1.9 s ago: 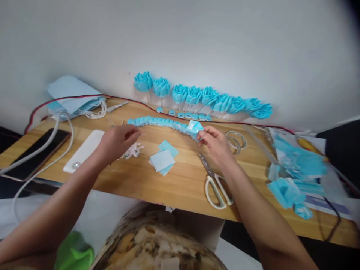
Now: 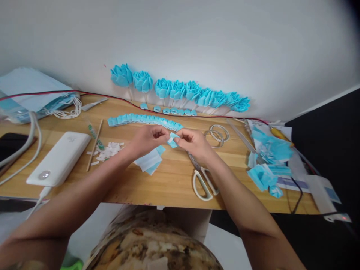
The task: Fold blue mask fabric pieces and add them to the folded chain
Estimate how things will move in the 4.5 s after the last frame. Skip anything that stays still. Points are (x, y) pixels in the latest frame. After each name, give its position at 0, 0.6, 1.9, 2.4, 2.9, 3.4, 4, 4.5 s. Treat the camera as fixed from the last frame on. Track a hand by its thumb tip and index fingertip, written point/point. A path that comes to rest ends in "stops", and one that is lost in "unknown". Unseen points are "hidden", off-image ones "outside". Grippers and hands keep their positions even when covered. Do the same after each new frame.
small folded blue fabric petal: (173, 140) (174, 136) (170, 135) (170, 134) hidden hidden (173, 111) (204, 138)
right hand: (173, 140)/(175, 142) (174, 136)/(175, 139) (174, 137)/(171, 141) (178, 135)/(175, 140) (130, 123)/(128, 130) (128, 100)/(117, 95) (179, 107)/(181, 113) (209, 135)/(209, 140)

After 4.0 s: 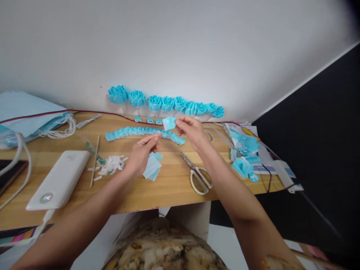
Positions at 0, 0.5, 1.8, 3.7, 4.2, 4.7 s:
small folded blue fabric petal: (169, 123) (195, 143) (185, 147) hidden hidden hidden
thin pale wooden stick: hidden hidden hidden (226, 140) (243, 126) (211, 143)
left hand: (160, 138)/(161, 138) (174, 145)/(174, 149) (173, 145)/(172, 147) (173, 145)/(177, 145) stops
right hand: (175, 120)/(176, 125) (199, 140)/(199, 143) (188, 144)/(186, 146) (229, 142)/(227, 141) (241, 119)/(239, 116) (199, 142)/(196, 145)

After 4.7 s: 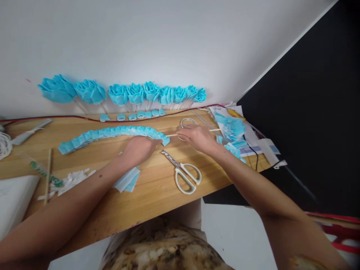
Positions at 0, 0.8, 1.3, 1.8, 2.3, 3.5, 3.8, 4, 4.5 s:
thin pale wooden stick: (194, 133) (188, 135) (191, 129) (191, 131) (191, 131) (190, 136) (191, 137) (190, 135) (211, 126)
right hand: (180, 135)/(178, 138) (176, 136)/(175, 139) (178, 132)/(177, 136) (181, 134)/(179, 137) (180, 134)/(177, 137) (179, 138)/(178, 141) (180, 137)/(178, 140) (180, 135)/(179, 139) (215, 128)/(211, 121)

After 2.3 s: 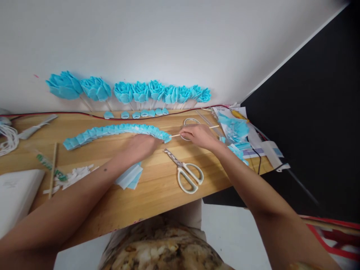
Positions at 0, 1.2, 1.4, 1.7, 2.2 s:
thin pale wooden stick: (195, 131) (193, 136) (194, 137) (193, 135) (215, 127)
right hand: (183, 133)/(180, 136) (182, 138)/(180, 141) (183, 137)/(181, 140) (183, 135)/(182, 138) (219, 129)/(215, 122)

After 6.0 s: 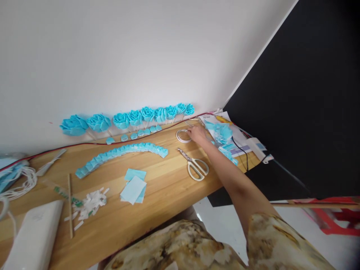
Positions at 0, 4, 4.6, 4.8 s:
white power bank: (35, 236) (35, 236) (34, 241) (15, 239)
right hand: (188, 131)/(189, 133) (154, 154)/(147, 153) (157, 152)/(148, 150) (157, 152)/(148, 150)

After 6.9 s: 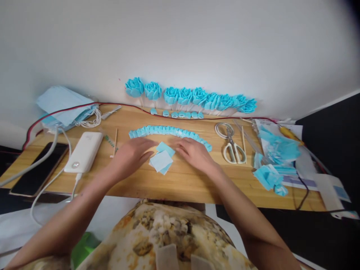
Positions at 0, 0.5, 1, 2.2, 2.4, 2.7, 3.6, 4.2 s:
blue mask fabric rectangle: (166, 150) (176, 140) (172, 147) (198, 168) (194, 171) (183, 177) (167, 169) (167, 166)
whitish-blue mask fabric rectangle: (161, 160) (169, 166) (167, 168) (169, 167) (169, 167) (168, 166) stops
light blue mask fabric rectangle: (165, 170) (172, 175) stops
left hand: (153, 151)/(158, 144) (164, 176)/(170, 172) (168, 152)/(169, 154) (164, 161)/(162, 162) (164, 163)/(163, 163) (163, 159)/(163, 163) (164, 162)/(162, 166) (165, 159)/(166, 163)
right hand: (178, 147)/(175, 146) (182, 143)/(184, 143) (177, 154)/(180, 149) (203, 163)/(204, 165) (198, 166)/(199, 167) (188, 169)/(188, 172) (173, 162)/(171, 163) (174, 158)/(169, 153)

